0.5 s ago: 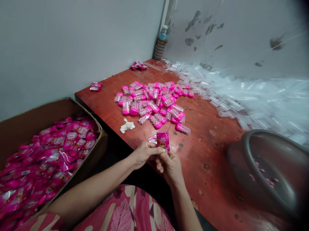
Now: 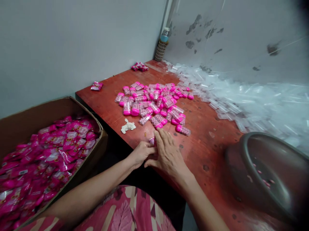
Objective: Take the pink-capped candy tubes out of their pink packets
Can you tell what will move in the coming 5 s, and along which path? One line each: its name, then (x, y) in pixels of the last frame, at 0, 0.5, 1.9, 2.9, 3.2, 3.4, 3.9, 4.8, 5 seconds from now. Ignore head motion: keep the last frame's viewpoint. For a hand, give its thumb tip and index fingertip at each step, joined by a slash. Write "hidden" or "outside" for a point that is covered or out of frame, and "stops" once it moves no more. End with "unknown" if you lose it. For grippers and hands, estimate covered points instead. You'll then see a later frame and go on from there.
pink printed packet: hidden hidden hidden (165, 137) (161, 140) (160, 143) (154, 135) (163, 132) (165, 135)
pink-capped candy tube: (182, 130) (182, 130) (182, 130) (182, 130) (182, 130) (182, 130) (180, 135) (164, 144) (166, 144)
left hand: (162, 150)/(161, 153) (161, 151)/(157, 154) (128, 128)/(131, 125) (161, 144)/(163, 134) unknown
right hand: (146, 160)/(155, 133) (148, 151)/(150, 139) (154, 151)/(154, 143) (168, 139)/(170, 134) (166, 139)/(166, 133) (172, 136)/(169, 133) (178, 139)/(181, 142) (162, 150)/(160, 152) (164, 149)/(161, 152)

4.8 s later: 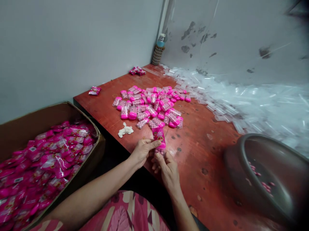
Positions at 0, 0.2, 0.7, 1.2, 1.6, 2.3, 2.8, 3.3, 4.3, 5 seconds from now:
pink printed packet: hidden hidden hidden hidden hidden (152, 147) (133, 137) (133, 132) (145, 135) (151, 136)
pink-capped candy tube: (154, 125) (154, 125) (154, 125) (154, 125) (154, 125) (154, 125) (149, 129) (145, 148) (147, 148) (152, 146)
left hand: (161, 142)/(160, 145) (163, 145)/(162, 151) (160, 149)/(161, 152) (126, 146)/(131, 135) (154, 146)/(156, 141) (152, 148)/(152, 151) (132, 137)/(133, 138) (132, 133)/(133, 134) (144, 136)/(144, 141) (153, 143)/(153, 147)
right hand: (158, 154)/(156, 156) (160, 153)/(158, 157) (160, 155)/(162, 151) (165, 150)/(163, 151) (165, 150)/(164, 152) (159, 140)/(158, 136) (154, 129)/(146, 125) (147, 148)/(146, 147) (149, 149)/(148, 148) (155, 151)/(157, 147)

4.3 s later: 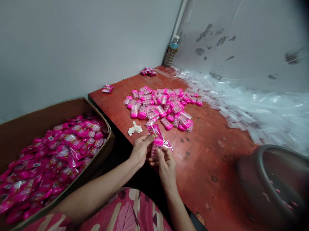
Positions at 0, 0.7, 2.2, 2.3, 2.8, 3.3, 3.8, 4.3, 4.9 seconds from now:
pink printed packet: hidden hidden (171, 142) (166, 144) (151, 141) (143, 132) (152, 135) (158, 135) (162, 138)
pink-capped candy tube: (167, 124) (167, 124) (167, 124) (167, 124) (165, 131) (163, 142) (159, 149) (159, 147) (162, 144)
left hand: (155, 136)/(155, 140) (164, 144)/(164, 148) (164, 144)/(165, 140) (164, 146)/(164, 151) (152, 140)/(151, 143) (143, 131)/(143, 132) (153, 134)/(153, 137) (160, 138)/(159, 139) (164, 145)/(164, 149)
right hand: (159, 149)/(158, 148) (165, 152)/(167, 148) (171, 144)/(174, 139) (167, 145)/(169, 140) (170, 125)/(161, 122) (161, 144)/(161, 142) (158, 152)/(157, 153) (158, 151)/(157, 153) (162, 151)/(163, 151)

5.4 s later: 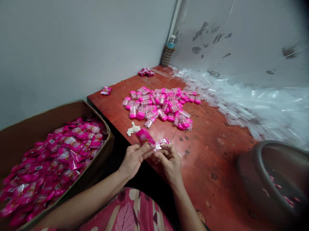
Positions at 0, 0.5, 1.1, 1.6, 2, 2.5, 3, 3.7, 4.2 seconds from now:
pink printed packet: hidden hidden (162, 147) (161, 145) (154, 141) (158, 139) (158, 137) (160, 140) (166, 139)
pink-capped candy tube: hidden hidden (185, 124) (185, 124) (188, 124) (177, 146) (167, 153) stops
left hand: (145, 144)/(148, 146) (162, 148)/(164, 142) (164, 146)/(164, 137) (162, 145)/(161, 148) (154, 138)/(155, 140) (156, 136)/(158, 137) (157, 136)/(158, 138) (159, 137)/(160, 140) (169, 145)/(168, 145)
right hand: (158, 151)/(163, 147) (173, 150)/(172, 150) (171, 143)/(175, 137) (188, 126)/(182, 119) (188, 126)/(184, 122) (176, 150)/(172, 150) (166, 156)/(163, 158) (165, 156)/(161, 158) (164, 156)/(161, 156)

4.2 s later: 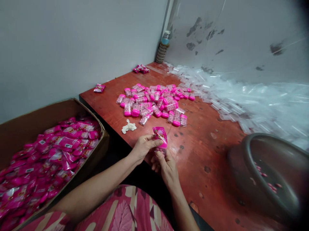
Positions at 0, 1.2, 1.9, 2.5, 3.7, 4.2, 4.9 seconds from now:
pink printed packet: (160, 135) (161, 136) (157, 139) (152, 142) (60, 115) stops
pink printed packet: hidden hidden hidden hidden (160, 138) (160, 139) (148, 133)
pink-capped candy tube: (177, 119) (177, 119) (177, 119) (177, 119) (177, 119) (177, 119) (175, 125)
left hand: (163, 141)/(162, 141) (164, 144)/(163, 150) (163, 147)/(163, 150) (159, 148)/(157, 153) (155, 140)/(159, 136) (160, 141)/(160, 145) (148, 132)/(149, 134)
right hand: (158, 152)/(156, 152) (162, 149)/(158, 154) (164, 150)/(166, 144) (143, 148)/(151, 139) (166, 140)/(167, 135) (167, 137)/(165, 134) (175, 129)/(177, 126)

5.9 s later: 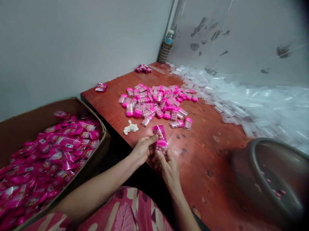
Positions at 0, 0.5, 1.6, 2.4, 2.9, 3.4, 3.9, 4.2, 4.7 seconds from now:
pink printed packet: hidden hidden hidden (165, 138) (154, 138) (153, 138) (149, 136) (149, 134) (148, 133)
pink-capped candy tube: (188, 123) (188, 123) (188, 123) (188, 123) (188, 123) (188, 123) (192, 123) (190, 134) (168, 146)
left hand: (159, 136)/(160, 140) (163, 142)/(162, 145) (141, 140)/(142, 130) (160, 142)/(160, 135) (155, 137)/(154, 140) (153, 138)/(154, 141) (151, 135)/(149, 138) (149, 131)/(150, 133) (148, 130)/(149, 131)
right hand: (158, 151)/(157, 152) (161, 151)/(160, 151) (171, 145)/(169, 148) (166, 140)/(171, 135) (165, 139)/(169, 133) (171, 136)/(173, 131) (190, 124)/(195, 126) (193, 137)/(193, 136) (168, 151)/(167, 157)

